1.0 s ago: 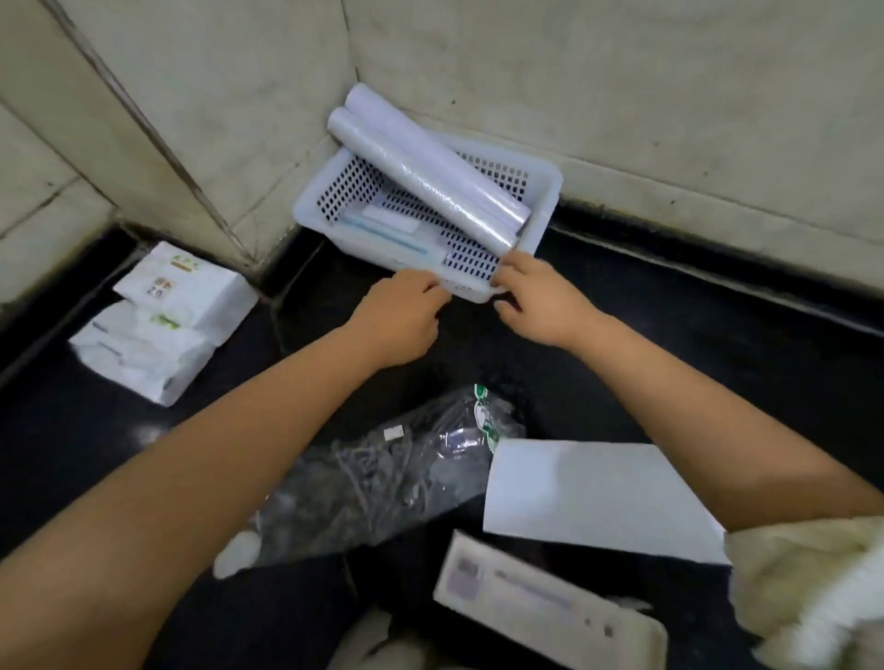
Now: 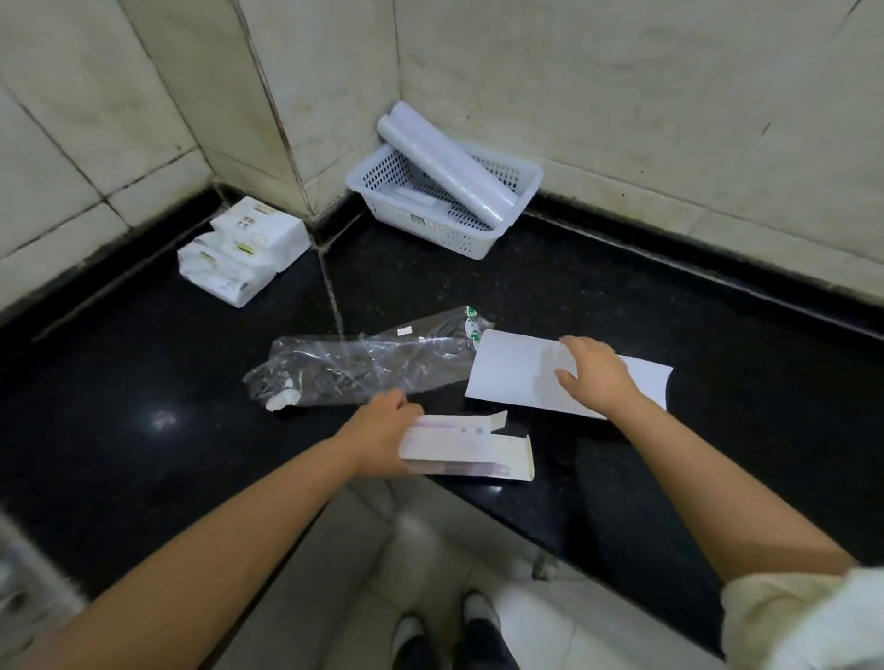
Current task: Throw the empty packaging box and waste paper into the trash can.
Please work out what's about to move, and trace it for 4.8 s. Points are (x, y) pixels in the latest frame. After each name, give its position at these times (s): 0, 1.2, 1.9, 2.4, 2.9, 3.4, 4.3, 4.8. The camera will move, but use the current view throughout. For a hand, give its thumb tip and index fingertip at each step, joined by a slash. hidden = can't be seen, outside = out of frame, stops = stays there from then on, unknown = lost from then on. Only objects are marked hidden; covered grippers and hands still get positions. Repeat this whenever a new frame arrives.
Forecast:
purple packaging box: (464, 446) (236, 498) (657, 437) outside hidden hidden hidden outside
white paper sheet: (564, 376) (449, 389) (865, 622) outside hidden hidden hidden hidden
clear plastic wrapper: (370, 365) (304, 361) (765, 435) outside hidden hidden outside outside
left hand: (421, 465)/(421, 420) (245, 553)/(198, 528) (635, 497)/(597, 435) outside unknown
right hand: (557, 368)/(563, 336) (414, 335)/(410, 333) outside/(874, 491) outside unknown

